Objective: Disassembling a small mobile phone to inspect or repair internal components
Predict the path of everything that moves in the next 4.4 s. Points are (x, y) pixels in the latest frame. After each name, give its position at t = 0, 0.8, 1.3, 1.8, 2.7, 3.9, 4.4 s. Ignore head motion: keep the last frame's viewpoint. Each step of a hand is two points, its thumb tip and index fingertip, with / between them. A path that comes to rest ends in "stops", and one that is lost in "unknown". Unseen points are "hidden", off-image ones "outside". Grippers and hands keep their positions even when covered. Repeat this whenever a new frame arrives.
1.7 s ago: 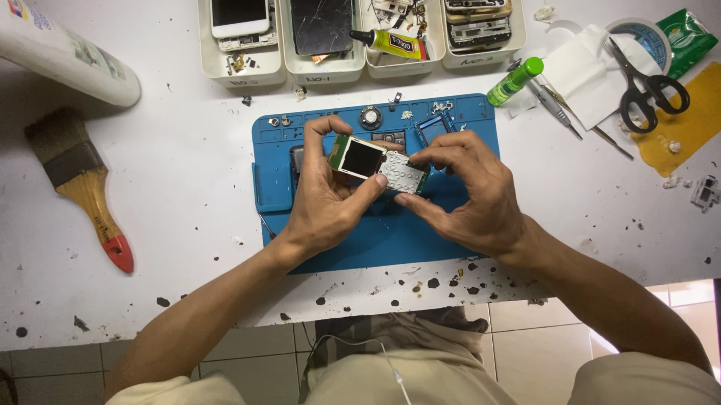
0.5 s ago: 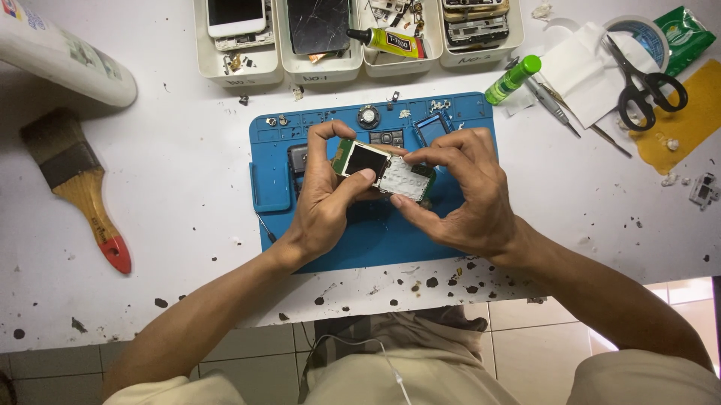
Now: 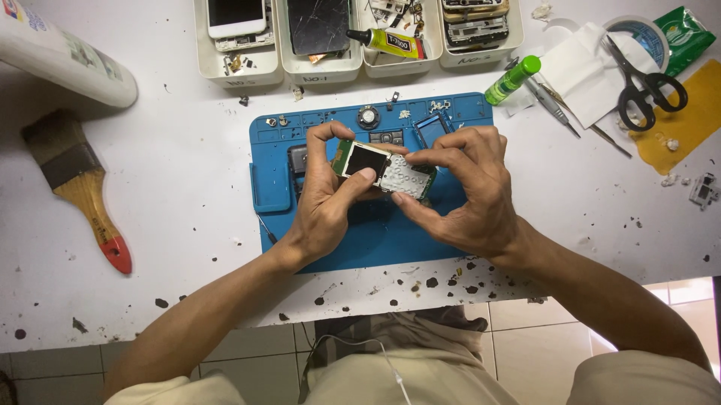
green phone circuit board with screen: (384, 170) (385, 170) (385, 170) (377, 167) (369, 164) (374, 162) (375, 165)
left hand: (368, 171)/(354, 137) (368, 170)/(356, 140) (386, 182)/(357, 138) (380, 177)/(349, 134) (356, 164)/(337, 127) (368, 162)/(347, 132) (370, 165)/(347, 135)
right hand: (400, 193)/(409, 161) (400, 192)/(410, 161) (398, 191)/(408, 156) (402, 197)/(407, 153) (416, 177)/(415, 155) (413, 190)/(412, 174) (412, 190)/(411, 173)

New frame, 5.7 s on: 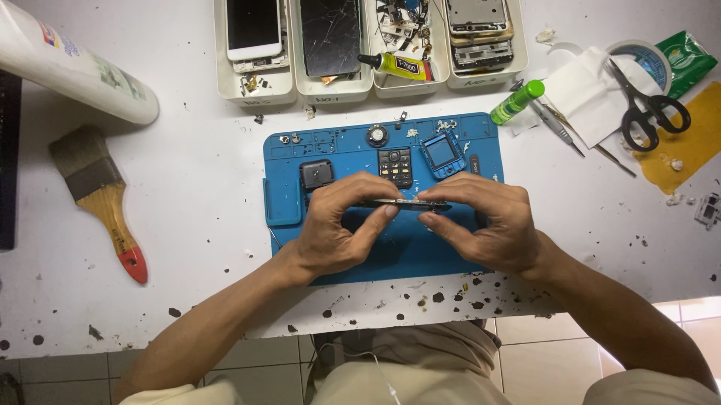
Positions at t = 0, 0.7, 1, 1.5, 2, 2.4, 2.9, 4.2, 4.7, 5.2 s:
green phone circuit board with screen: (400, 204) (401, 207) (399, 207) (397, 198) (392, 193) (391, 196) (405, 177) (417, 166) (413, 181) (414, 197)
left hand: (393, 203)/(406, 197) (397, 205)/(411, 201) (393, 207)/(405, 199) (394, 208)/(397, 167) (391, 202)/(390, 163) (397, 206)/(378, 158) (384, 184)/(381, 152) (394, 206)/(407, 194) (399, 215)/(397, 213) (401, 212)/(395, 226)
right hand: (429, 214)/(422, 197) (425, 212)/(420, 203) (426, 215)/(418, 200) (444, 201)/(432, 200) (436, 201)/(425, 172) (437, 203)/(428, 187) (407, 228)/(411, 218) (420, 208)/(411, 210) (417, 220)/(423, 229) (421, 213)/(426, 232)

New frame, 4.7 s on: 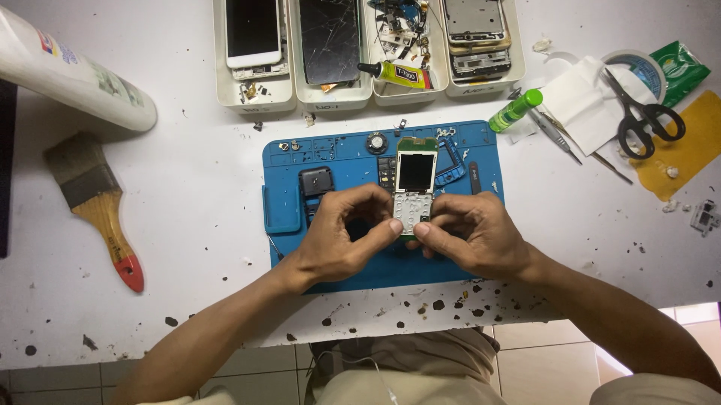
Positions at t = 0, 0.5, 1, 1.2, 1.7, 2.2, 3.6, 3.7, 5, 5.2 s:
green phone circuit board with screen: (415, 190) (416, 206) (411, 206) (413, 211) (409, 206) (412, 199) (407, 194) (408, 195) (346, 136) (349, 137)
black phone keypad with white back: (388, 174) (388, 174) (388, 174) (388, 174) (388, 174) (388, 174) hidden hidden (415, 193) (418, 199)
left hand: (401, 224)/(399, 221) (402, 221)/(397, 235) (400, 212)/(403, 221) (401, 216)/(402, 228) (397, 212)/(400, 221) (399, 208)/(404, 217) (389, 215)/(409, 202) (389, 216)/(408, 201) (345, 169)/(349, 153) (349, 170)/(353, 154)
right hand: (418, 228)/(424, 237) (422, 221)/(427, 241) (422, 216)/(417, 234) (425, 219)/(421, 239) (429, 217)/(422, 224) (433, 206)/(425, 213) (429, 206)/(420, 207) (428, 205)/(419, 206) (437, 188)/(428, 199) (444, 198)/(432, 210)

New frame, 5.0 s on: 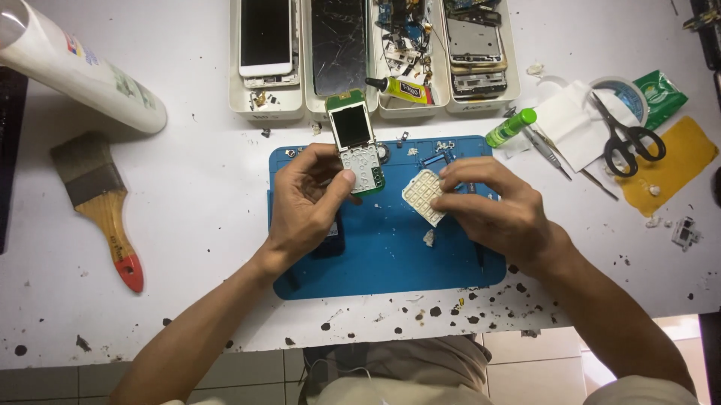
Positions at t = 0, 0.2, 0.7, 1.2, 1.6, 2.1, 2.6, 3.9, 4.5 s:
green phone circuit board with screen: (356, 144) (359, 145) (368, 154) (397, 174) (405, 179) (406, 180) (405, 181) (396, 188) (374, 169)
black phone keypad with white back: (426, 197) (426, 206) (426, 194) (417, 203) (411, 205) (410, 208) (409, 206) (402, 227) (403, 228)
left hand: (354, 175)/(358, 160) (357, 176)/(361, 162) (363, 184)/(365, 170) (379, 202)/(389, 179) (387, 210)/(401, 182) (387, 212)/(402, 183) (388, 217)/(405, 184) (383, 199)/(396, 196) (380, 189)/(374, 169)
right hand: (440, 197)/(431, 206) (446, 206)/(435, 217) (443, 197)/(446, 155) (432, 198)/(431, 174) (429, 196)/(428, 178) (427, 198)/(426, 181) (430, 194)/(432, 175) (417, 231)/(429, 193) (414, 223)/(410, 193)

